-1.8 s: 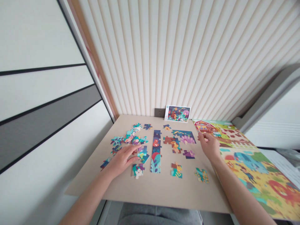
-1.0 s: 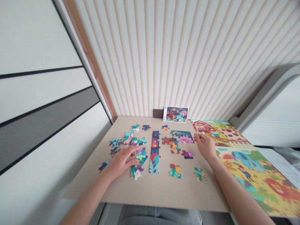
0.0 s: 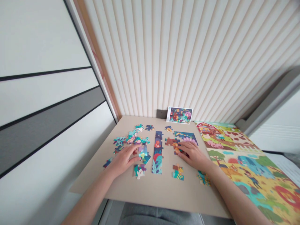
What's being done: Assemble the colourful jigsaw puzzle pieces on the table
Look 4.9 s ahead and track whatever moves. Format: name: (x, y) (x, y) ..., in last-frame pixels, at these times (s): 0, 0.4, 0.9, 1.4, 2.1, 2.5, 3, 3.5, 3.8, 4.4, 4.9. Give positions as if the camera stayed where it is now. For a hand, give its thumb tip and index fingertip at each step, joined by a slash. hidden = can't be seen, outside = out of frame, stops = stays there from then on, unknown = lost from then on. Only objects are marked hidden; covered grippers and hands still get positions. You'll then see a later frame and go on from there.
green and blue puzzle piece: (142, 151) (136, 142) (128, 138) (135, 148) (134, 156) stops
reddish-brown puzzle piece: hidden hidden (123, 154) (123, 154) (123, 154) (123, 154) (122, 154) (132, 149) (165, 144) (175, 145) (175, 148)
left hand: (138, 157)/(141, 146) (132, 148)/(132, 139) (125, 144)/(123, 134) (132, 151)/(132, 143) (103, 142)/(105, 138) (104, 141)/(104, 140) (120, 160)/(119, 151) (129, 156)/(129, 144) (160, 149)/(165, 139) (170, 149)/(174, 141) (173, 151)/(174, 144)
right hand: (180, 154)/(176, 148) (180, 155)/(176, 150) (180, 153)/(176, 150) (183, 151)/(179, 149) (185, 150)/(181, 148) (185, 150)/(181, 148) (185, 151)/(181, 149) (184, 150)/(180, 149) (183, 151)/(178, 147) (181, 148)/(179, 138) (179, 149)/(178, 146)

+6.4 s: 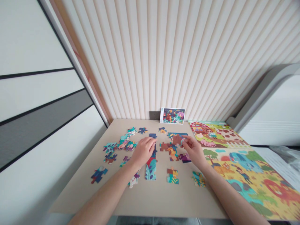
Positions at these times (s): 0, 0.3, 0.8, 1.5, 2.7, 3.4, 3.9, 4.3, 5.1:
reddish-brown puzzle piece: (177, 140) (178, 140) (182, 136) (185, 134) (181, 137) (182, 137) (181, 137) (180, 139) (177, 140)
left hand: (154, 144)/(158, 141) (155, 146)/(159, 145) (157, 148)/(161, 147) (158, 150)/(163, 148) (159, 154)/(165, 151) (158, 154)/(165, 152) (158, 154)/(164, 152) stops

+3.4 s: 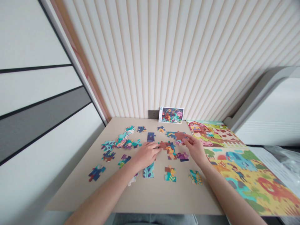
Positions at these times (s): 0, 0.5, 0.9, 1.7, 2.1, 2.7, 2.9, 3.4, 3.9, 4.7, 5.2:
reddish-brown puzzle piece: (180, 136) (180, 136) (178, 138) (175, 139) (169, 138) (163, 148) (161, 155) (160, 156) (167, 146) (163, 150) (162, 153)
left hand: (156, 153)/(163, 150) (156, 152)/(162, 151) (156, 153)/(162, 151) (157, 155)/(163, 153) (156, 155)/(163, 153) (151, 146)/(155, 146) (152, 147)/(156, 147) (149, 146)/(152, 146) (154, 147)/(158, 142) (161, 148)/(163, 143) (161, 148)/(163, 144)
right hand: (183, 139)/(183, 135) (183, 139)/(183, 135) (183, 139)/(183, 134) (180, 137)/(177, 135) (173, 135)/(169, 134) (168, 144)/(164, 144) (165, 151)/(162, 153) (166, 163)/(161, 156) (169, 152)/(168, 142) (172, 149)/(169, 144) (168, 155)/(165, 147)

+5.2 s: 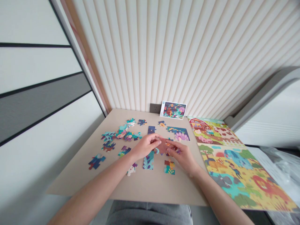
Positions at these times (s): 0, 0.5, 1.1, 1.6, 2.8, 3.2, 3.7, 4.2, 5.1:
left hand: (162, 142)/(164, 138) (163, 152)/(168, 139) (160, 156)/(165, 145) (154, 151)/(158, 140) (153, 156)/(156, 141) (152, 156)/(155, 141) (158, 154)/(159, 147) (160, 156)/(161, 147) (158, 154)/(163, 146)
right hand: (169, 149)/(166, 141) (169, 150)/(168, 145) (167, 154)/(166, 152) (168, 154)/(164, 149) (168, 154)/(163, 147) (168, 154)/(164, 147) (171, 154)/(168, 144) (171, 153)/(168, 146) (176, 145)/(171, 141)

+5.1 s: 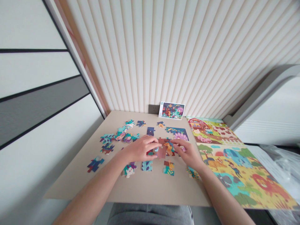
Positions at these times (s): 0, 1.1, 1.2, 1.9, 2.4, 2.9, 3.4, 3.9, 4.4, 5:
reddish-brown puzzle piece: (162, 152) (164, 148) (164, 148) (163, 164) (166, 149) (166, 150) (171, 149) (182, 176) (180, 176) (180, 176)
left hand: (156, 156)/(162, 147) (162, 153)/(164, 143) (161, 153)/(164, 143) (159, 169)/(160, 162) (142, 134)/(143, 136) (148, 140)/(147, 142) (150, 143)/(149, 144) (131, 185)/(137, 180) (119, 186)/(127, 178) (120, 186)/(126, 176)
right hand: (175, 145)/(170, 141) (170, 149)/(166, 140) (169, 149)/(166, 141) (167, 161)/(167, 162) (171, 146)/(172, 150) (170, 145)/(170, 147) (177, 144)/(174, 141) (187, 172)/(184, 168) (186, 176)/(185, 170) (201, 178)/(198, 172)

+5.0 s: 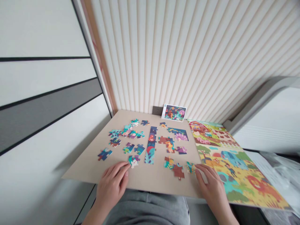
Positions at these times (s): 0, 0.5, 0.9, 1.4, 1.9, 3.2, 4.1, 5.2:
reddish-brown puzzle piece: (178, 171) (178, 171) (178, 172) (179, 170) (176, 171) (162, 175) stops
dark blue and brown patterned puzzle piece: (115, 142) (115, 142) (115, 142) (115, 142) (115, 142) (116, 141) (170, 124) (162, 133)
left hand: (125, 173)/(131, 166) (124, 174)/(131, 166) (124, 174)/(130, 166) (124, 175)/(129, 166) (124, 175)/(129, 166) (115, 144)/(115, 141) (157, 131)/(159, 130) (158, 141)/(160, 143)
right hand: (198, 173)/(195, 168) (195, 175)/(193, 170) (183, 182)/(180, 167) (181, 177)/(179, 164) (176, 178)/(175, 166) (168, 179)/(164, 169) (174, 122)/(173, 122) (167, 133)/(166, 133)

